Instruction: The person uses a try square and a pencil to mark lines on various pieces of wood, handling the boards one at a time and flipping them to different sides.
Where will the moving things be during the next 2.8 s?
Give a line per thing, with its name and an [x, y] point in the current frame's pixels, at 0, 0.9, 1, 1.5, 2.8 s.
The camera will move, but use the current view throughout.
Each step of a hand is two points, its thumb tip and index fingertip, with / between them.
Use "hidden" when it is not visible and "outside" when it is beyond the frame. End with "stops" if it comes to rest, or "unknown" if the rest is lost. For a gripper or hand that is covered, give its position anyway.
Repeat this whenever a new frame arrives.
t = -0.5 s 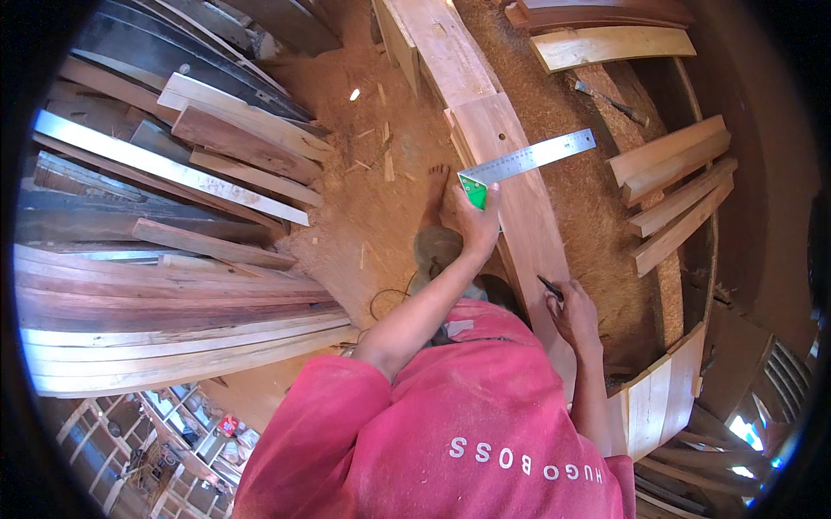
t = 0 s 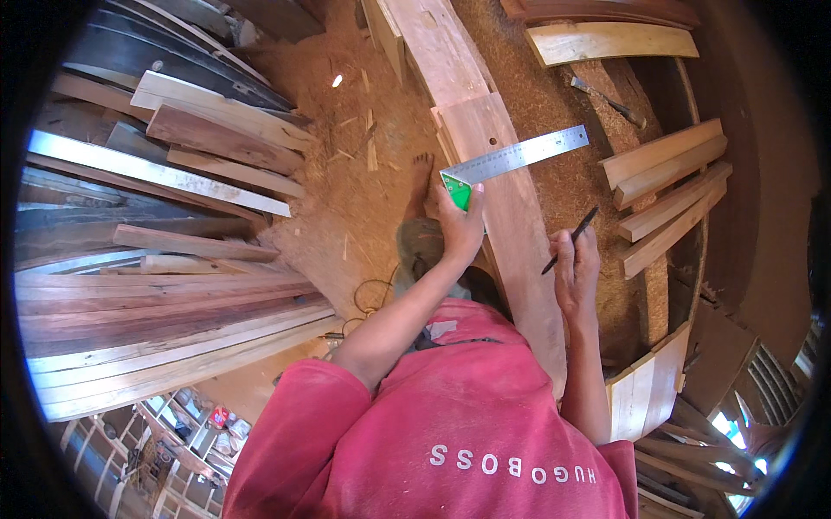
black pencil: [570, 240] [559, 187] [555, 178] [503, 144] [543, 130]
right hand: [561, 235]/[558, 239] [551, 180]/[545, 186] [544, 171]/[540, 177] [486, 142]/[491, 146] [525, 127]/[530, 134]

